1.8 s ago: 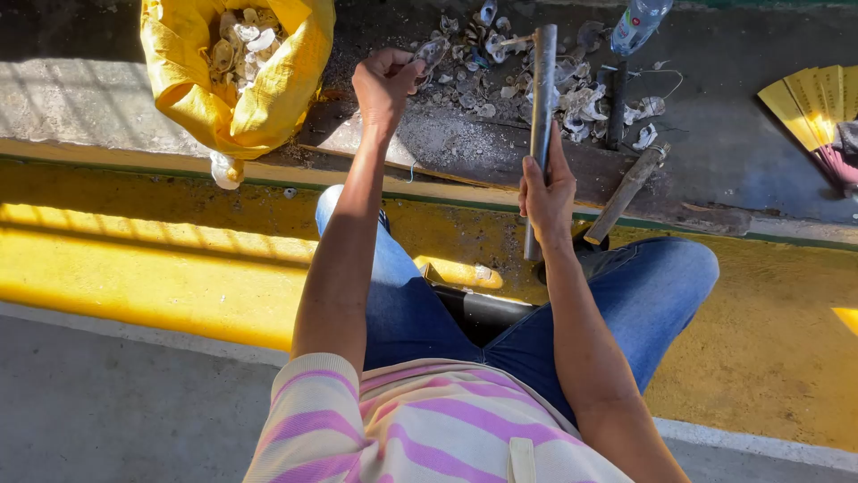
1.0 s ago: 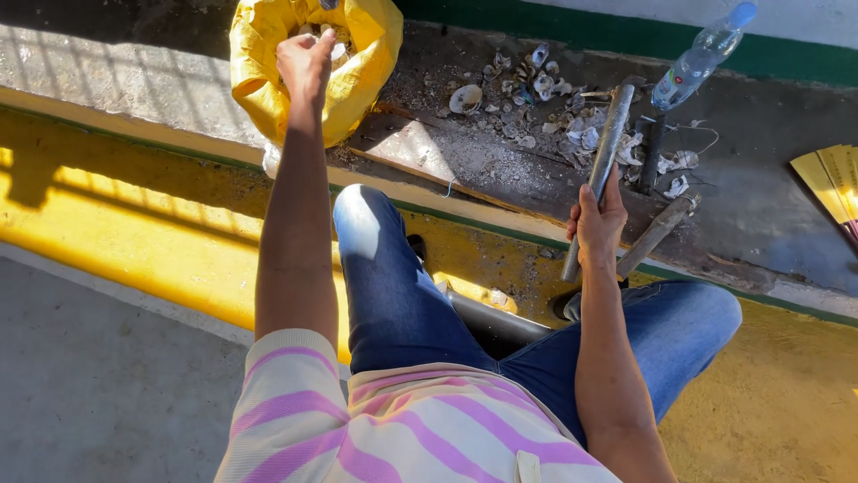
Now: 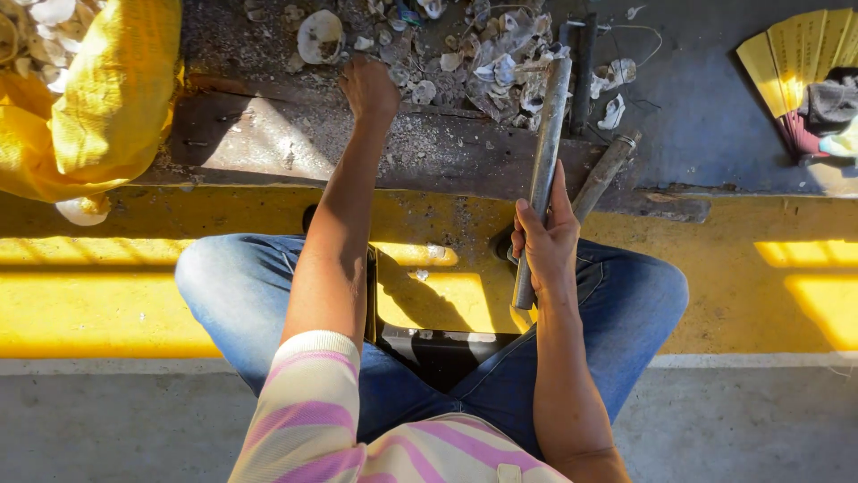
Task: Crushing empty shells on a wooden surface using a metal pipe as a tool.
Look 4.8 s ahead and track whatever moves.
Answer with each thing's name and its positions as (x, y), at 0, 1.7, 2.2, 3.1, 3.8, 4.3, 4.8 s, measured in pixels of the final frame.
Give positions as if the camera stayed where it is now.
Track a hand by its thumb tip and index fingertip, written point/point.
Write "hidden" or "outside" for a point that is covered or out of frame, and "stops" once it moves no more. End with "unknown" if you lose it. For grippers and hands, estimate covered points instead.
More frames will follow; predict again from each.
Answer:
metal pipe: (542, 182) (546, 172) (543, 181) (543, 189) (537, 184) (540, 185) (550, 203)
left hand: (389, 90)/(384, 84) (418, 55)/(419, 55) (420, 43)/(417, 49) (441, 88)/(434, 66) (380, 77)/(384, 74) (406, 59)/(401, 64) (426, 109)/(431, 105)
right hand: (518, 204)/(559, 161) (519, 197)/(559, 162) (518, 203)/(557, 166) (516, 213)/(555, 177) (511, 210)/(548, 172) (514, 209)/(552, 172) (521, 229)/(562, 187)

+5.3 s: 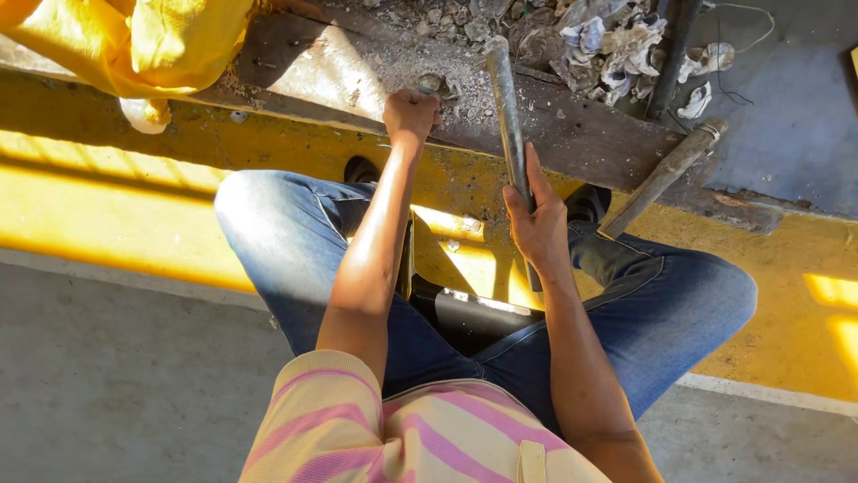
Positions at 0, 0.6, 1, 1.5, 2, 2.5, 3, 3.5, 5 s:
metal pipe: (516, 161) (494, 173) (497, 154) (518, 139) (483, 172) (509, 151) (572, 120) (640, 166) (557, 46)
rough gray-green shell: (430, 86) (446, 98) (446, 100) (448, 101) (450, 103) (457, 61) (492, 6) hidden hidden
left hand: (433, 96)/(431, 102) (425, 89)/(431, 90) (426, 111)/(422, 103) (431, 112)/(425, 103) (440, 113)/(431, 100) (445, 51)/(450, 49) (477, 6)/outside (443, 34)/(443, 32) unknown
right hand: (507, 191)/(532, 148) (489, 197)/(508, 156) (491, 193)/(512, 153) (498, 190)/(524, 152) (475, 192)/(494, 151) (499, 177)/(526, 135) (550, 166)/(596, 123) (608, 179)/(665, 142) (536, 67)/(576, 35)

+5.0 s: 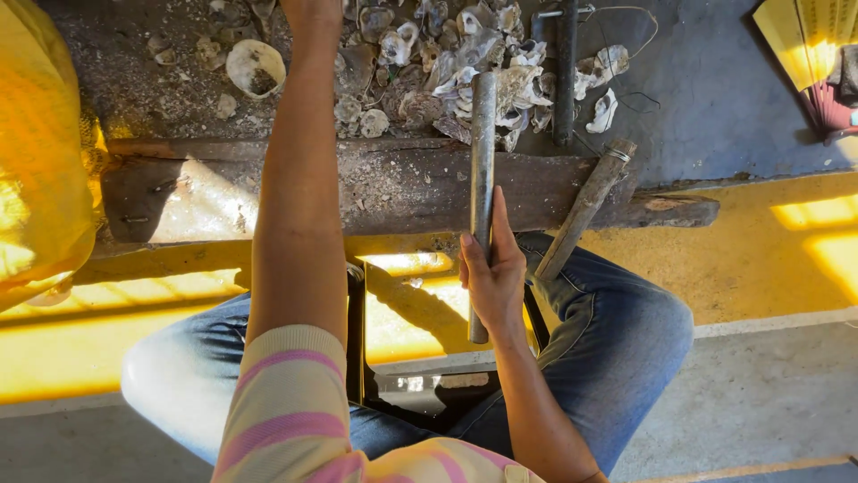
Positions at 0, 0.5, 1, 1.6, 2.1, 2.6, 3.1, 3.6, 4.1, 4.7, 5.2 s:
metal pipe: (481, 207) (414, 319) (408, 320) (430, 303) (408, 309) (404, 311) (398, 302) (402, 299) (410, 299) (406, 317) (491, 317)
small white shell: hidden (309, 201) (339, 204) (339, 197) (334, 195) (338, 208) (337, 213) (348, 209) (347, 206) (327, 218) (290, 198)
right hand: (465, 236)/(498, 190) (417, 350)/(425, 307) (413, 337)/(415, 299) (426, 350)/(440, 324) (410, 330)/(417, 289) (416, 341)/(422, 303) (418, 337)/(418, 304) (418, 332)/(422, 299) (415, 326)/(423, 289) (416, 348)/(419, 309) (481, 346)/(504, 305)

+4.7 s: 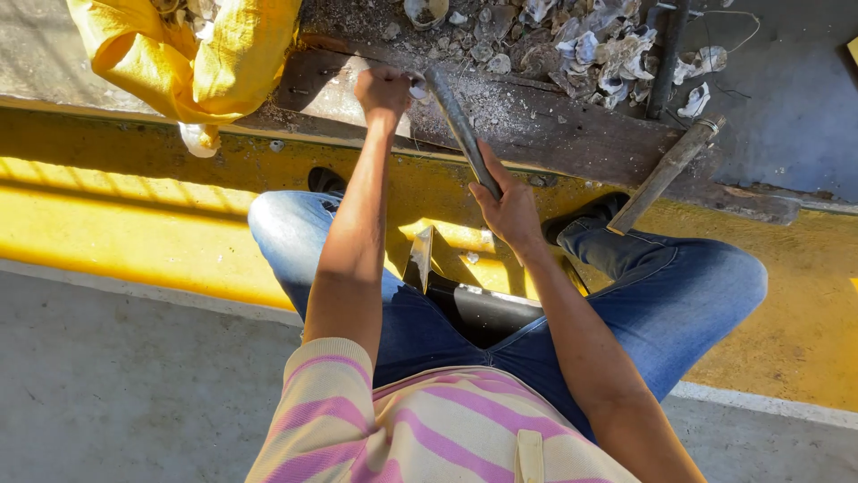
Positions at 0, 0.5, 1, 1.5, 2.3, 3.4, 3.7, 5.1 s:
metal pipe: (471, 150) (549, 121) (563, 68) (565, 40) (493, 135) (443, 139) (435, 118) (597, 105)
small white shell: (418, 90) (405, 37) hidden hidden hidden hidden hidden hidden
large round white shell: (425, 8) (425, 8) (425, 8) outside (441, 88) (397, 87) (400, 84) (496, 60)
left hand: (403, 76)/(406, 80) (377, 23)/(383, 24) outside outside (421, 88)/(419, 94) (387, 104)/(386, 106) (393, 105)/(389, 101) (474, 45)/(475, 43)
right hand: (470, 188)/(483, 143) (534, 155)/(562, 107) (546, 100)/(580, 55) (545, 71)/(583, 34) (492, 167)/(510, 119) (450, 162)/(452, 124) (443, 148)/(452, 109) (592, 126)/(612, 92)

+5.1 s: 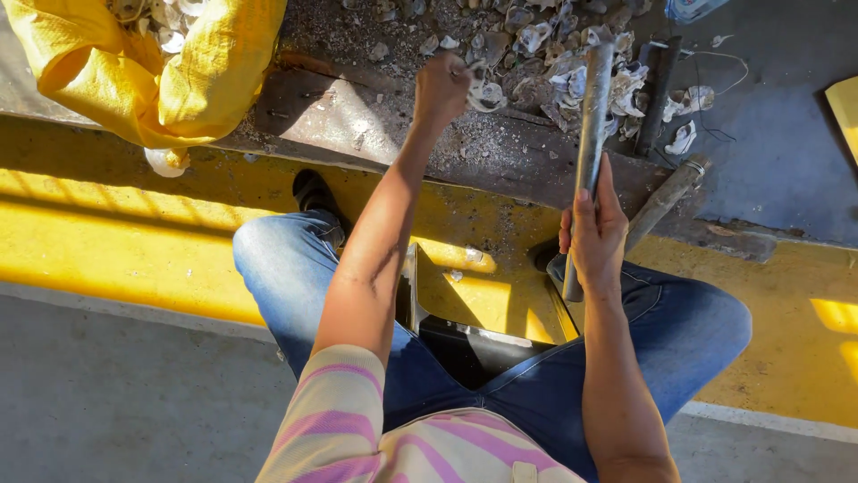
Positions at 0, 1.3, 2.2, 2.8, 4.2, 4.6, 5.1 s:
metal pipe: (587, 172) (585, 140) (414, 173) (389, 162) (526, 166) (504, 83) (558, 85)
large round white shell: (485, 94) (522, 85) stops
flat purplish shell: hidden (418, 54) (353, 131) (344, 120) (482, 62) stops
left hand: (463, 78)/(464, 74) (406, 83)/(406, 86) (364, 133)/(357, 142) (344, 131)/(339, 141) (451, 137)/(447, 117) (419, 144)/(418, 129) (397, 130)/(395, 118)
right hand: (581, 194)/(602, 158) (575, 175)/(602, 135) (424, 203)/(423, 164) (402, 195)/(406, 161) (516, 195)/(539, 142) (501, 92)/(516, 51) (545, 97)/(573, 58)

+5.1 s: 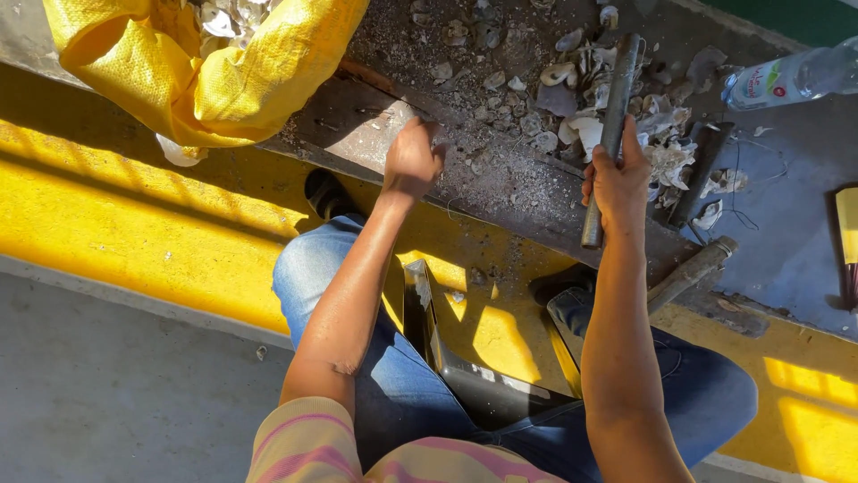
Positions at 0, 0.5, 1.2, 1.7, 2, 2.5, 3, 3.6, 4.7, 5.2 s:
metal pipe: (611, 140) (565, 84) (612, 216) (598, 230) (509, 247) (470, 234) (496, 235) (466, 235) (552, 232) (570, 207)
small pale shell piece: hidden hidden hidden (417, 81) (404, 149) (413, 155) (414, 154) (407, 151) hidden hidden
left hand: (441, 146)/(439, 133) (433, 130)/(430, 116) (456, 19)/(441, 21) (419, 88)/(419, 83) (409, 151)/(404, 139) (416, 153)/(406, 151) (414, 152)/(407, 151) (408, 154)/(401, 153) (304, 80)/(280, 25) unknown
right hand: (598, 149)/(629, 116) (563, 102)/(580, 57) (596, 249)/(630, 215) (581, 269)/(610, 236) (503, 269)/(520, 234) (466, 258)/(479, 222) (479, 277)/(503, 245) (456, 250)/(472, 212) (543, 250)/(564, 218) (567, 238)/(582, 205)

